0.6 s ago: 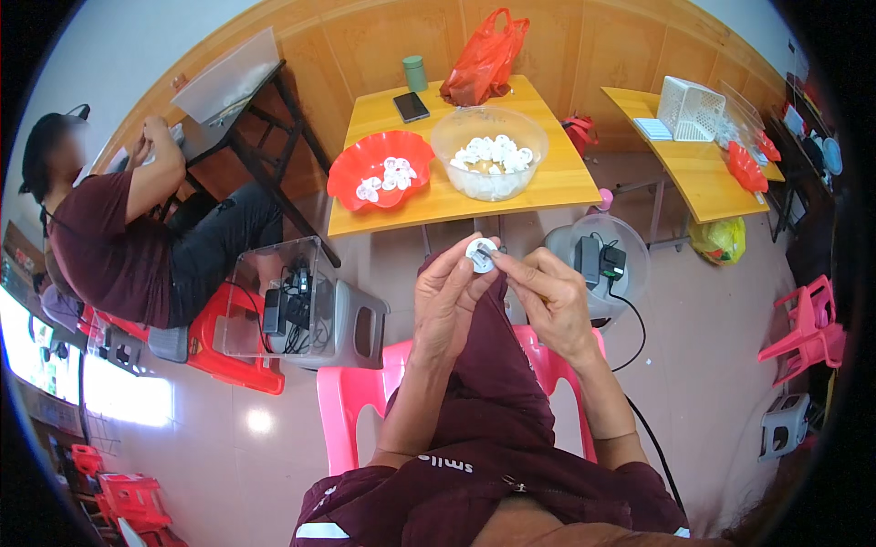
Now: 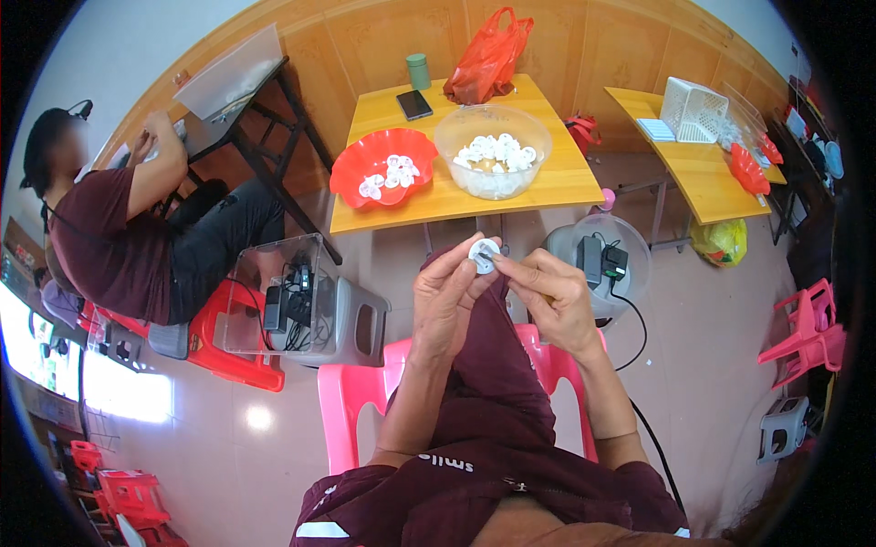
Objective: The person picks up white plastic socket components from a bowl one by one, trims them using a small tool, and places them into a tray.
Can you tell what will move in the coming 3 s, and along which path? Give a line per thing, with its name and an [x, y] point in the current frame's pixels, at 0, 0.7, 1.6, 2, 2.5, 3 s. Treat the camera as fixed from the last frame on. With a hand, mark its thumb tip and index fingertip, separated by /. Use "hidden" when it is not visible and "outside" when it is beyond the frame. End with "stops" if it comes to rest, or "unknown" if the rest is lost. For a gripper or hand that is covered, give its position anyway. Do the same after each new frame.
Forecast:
small yellow-handled trimming tool: [517, 268] [536, 282] [527, 288] [526, 282] [525, 287] [518, 284]
right hand: [515, 283]/[500, 258] [535, 296]/[512, 264] [522, 301]/[503, 269] [522, 298]/[506, 261] [515, 293]/[497, 259] [510, 292]/[496, 253]

